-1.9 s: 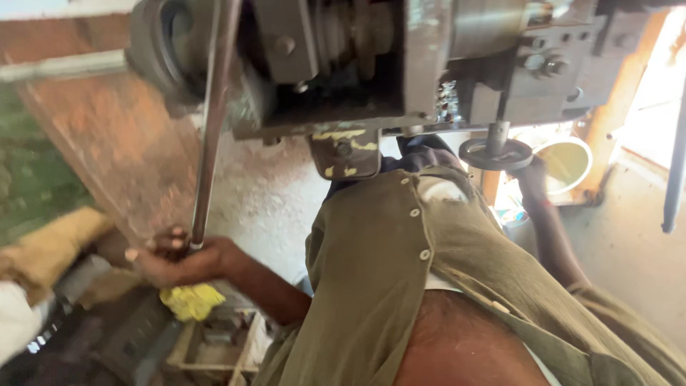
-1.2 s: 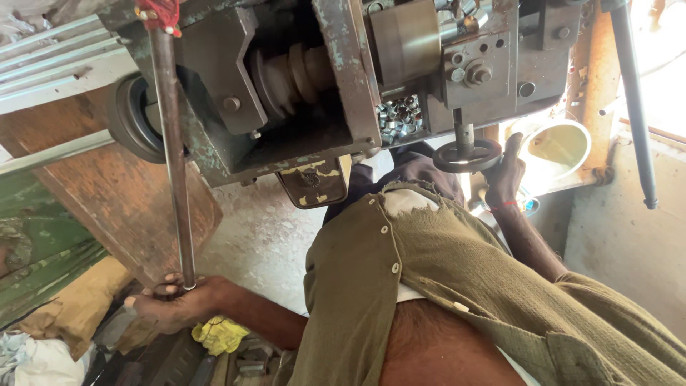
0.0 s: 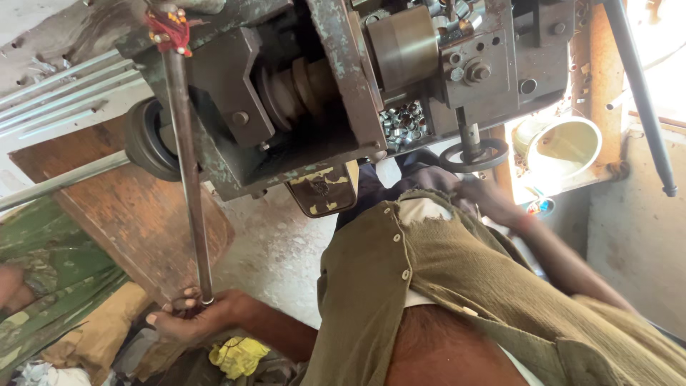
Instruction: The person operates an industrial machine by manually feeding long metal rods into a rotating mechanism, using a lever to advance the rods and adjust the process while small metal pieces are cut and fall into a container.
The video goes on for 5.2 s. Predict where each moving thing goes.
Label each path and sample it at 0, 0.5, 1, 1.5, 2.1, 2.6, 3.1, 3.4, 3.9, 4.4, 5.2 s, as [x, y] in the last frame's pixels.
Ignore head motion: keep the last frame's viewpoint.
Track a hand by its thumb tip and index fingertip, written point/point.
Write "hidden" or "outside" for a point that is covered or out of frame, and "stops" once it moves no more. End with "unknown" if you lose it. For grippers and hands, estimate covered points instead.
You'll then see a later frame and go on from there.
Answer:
left hand: [152, 320]/[171, 303] [168, 314]/[187, 298] [150, 313]/[172, 302] [150, 313]/[175, 305] [179, 295]/[159, 306] [175, 303]/[163, 294] [155, 315]/[179, 307] [155, 314]/[172, 305] [149, 318]/[178, 305] [152, 320]/[174, 300] [171, 322]/[187, 305]
right hand: [458, 184]/[449, 192] [448, 164]/[448, 160] [457, 162]/[458, 154] [529, 128]/[489, 142] [436, 159]/[433, 154] [451, 159]/[459, 157] [470, 168]/[456, 171] [453, 163]/[449, 156] [531, 134]/[489, 144] [479, 153]/[464, 164] [462, 150]/[462, 147]

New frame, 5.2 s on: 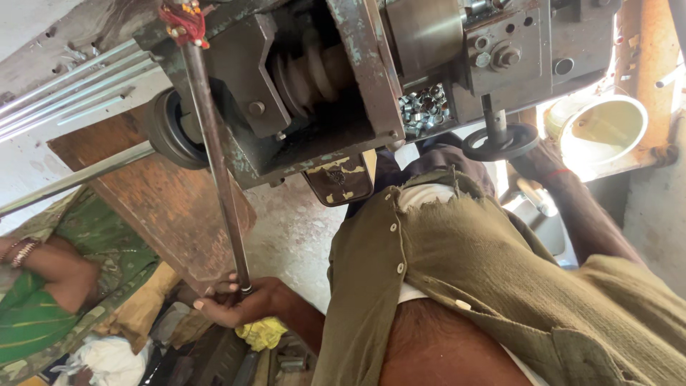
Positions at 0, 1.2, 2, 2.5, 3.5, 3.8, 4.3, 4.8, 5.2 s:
left hand: [199, 306]/[213, 290] [182, 310]/[209, 298] [181, 311]/[208, 298] [214, 280]/[186, 300] [208, 285]/[185, 300] [181, 308]/[205, 292] [207, 285]/[182, 303] [197, 291]/[175, 298] [193, 305]/[219, 298]
right hand: [491, 141]/[492, 137] [518, 148]/[510, 139] [554, 129]/[517, 136] [502, 164]/[487, 163] [472, 166]/[470, 155] [568, 125]/[520, 135] [561, 124]/[520, 139] [506, 154]/[499, 149] [484, 146]/[483, 143]

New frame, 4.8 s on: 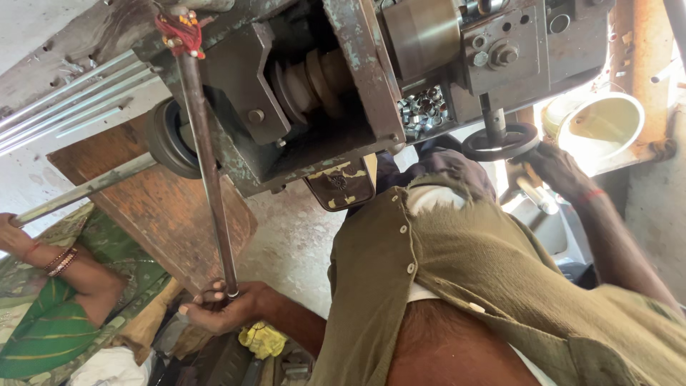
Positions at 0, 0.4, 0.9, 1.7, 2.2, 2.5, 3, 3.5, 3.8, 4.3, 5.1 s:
left hand: [200, 292]/[178, 300] [197, 306]/[222, 299] [209, 285]/[191, 300] [185, 310]/[203, 294] [212, 282]/[187, 301] [214, 280]/[184, 300] [184, 307]/[210, 294] [183, 310]/[212, 301] [212, 285]/[192, 301] [195, 296]/[191, 292] [214, 311]/[208, 302]
right hand: [509, 152]/[501, 147] [487, 144]/[485, 141] [496, 149]/[491, 139] [565, 118]/[520, 132] [484, 147]/[480, 145] [483, 172]/[473, 179] [482, 165]/[480, 169] [495, 160]/[500, 159] [568, 125]/[521, 136] [490, 160]/[486, 157] [489, 148]/[490, 147]

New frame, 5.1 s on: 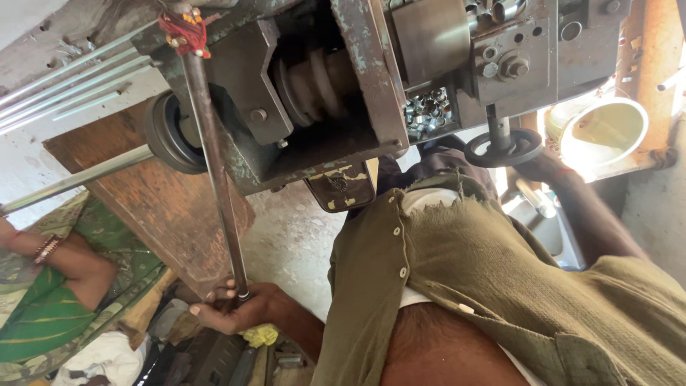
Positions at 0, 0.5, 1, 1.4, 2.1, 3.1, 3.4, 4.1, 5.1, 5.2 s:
left hand: [209, 311]/[204, 302] [181, 318]/[208, 302] [182, 316]/[207, 298] [196, 296]/[195, 302] [179, 313]/[202, 301] [183, 305]/[197, 292] [189, 306]/[197, 299] [176, 311]/[204, 298] [191, 313]/[204, 294] [197, 312]/[212, 296]
right hand: [486, 150]/[487, 149] [466, 169]/[460, 166] [480, 169]/[479, 155] [569, 130]/[518, 137] [469, 161]/[471, 160] [482, 166]/[479, 161] [476, 164]/[474, 158] [562, 127]/[519, 138] [491, 151]/[482, 156] [497, 143]/[489, 147]

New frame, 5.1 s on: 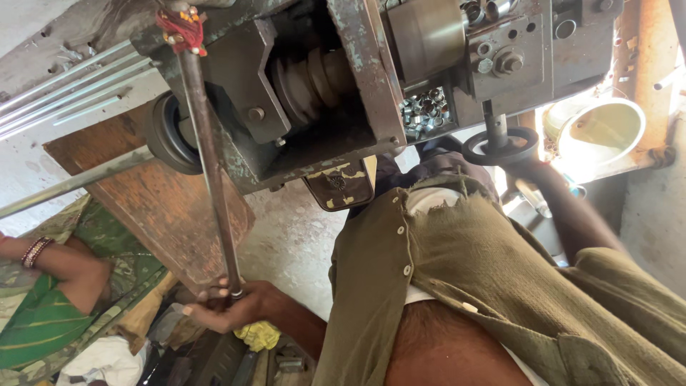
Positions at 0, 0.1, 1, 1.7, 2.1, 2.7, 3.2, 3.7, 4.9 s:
left hand: [191, 314]/[204, 295] [197, 313]/[212, 296] [180, 311]/[198, 297] [180, 313]/[207, 298] [208, 285]/[179, 308] [177, 312]/[204, 304] [178, 312]/[205, 302] [205, 291]/[188, 302] [194, 308]/[210, 296]
right hand: [492, 151]/[484, 156] [498, 143]/[490, 148] [562, 135]/[518, 142] [544, 136]/[513, 152] [517, 145]/[507, 135] [468, 170]/[459, 161] [482, 175]/[480, 175] [565, 129]/[521, 139] [498, 145]/[493, 136]

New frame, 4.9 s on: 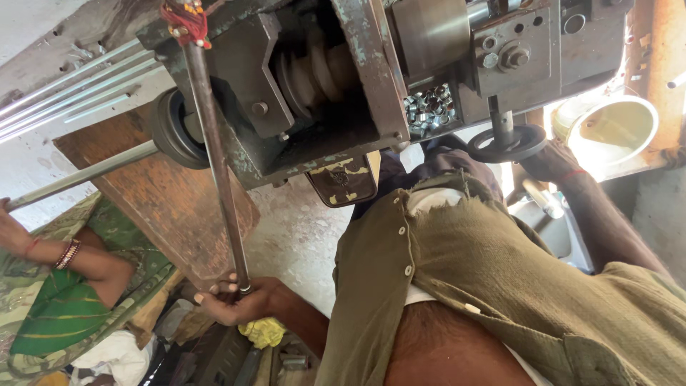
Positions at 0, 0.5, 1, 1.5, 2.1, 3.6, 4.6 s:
left hand: [199, 301]/[216, 290] [202, 285]/[181, 292] [204, 283]/[183, 294] [216, 279]/[191, 297] [220, 276]/[190, 296] [204, 284]/[180, 297] [188, 303]/[205, 293]
right hand: [504, 143]/[500, 134] [509, 144]/[505, 136] [582, 119]/[531, 133] [588, 111]/[535, 134] [515, 157]/[502, 160] [575, 125]/[526, 137] [487, 173]/[479, 177]

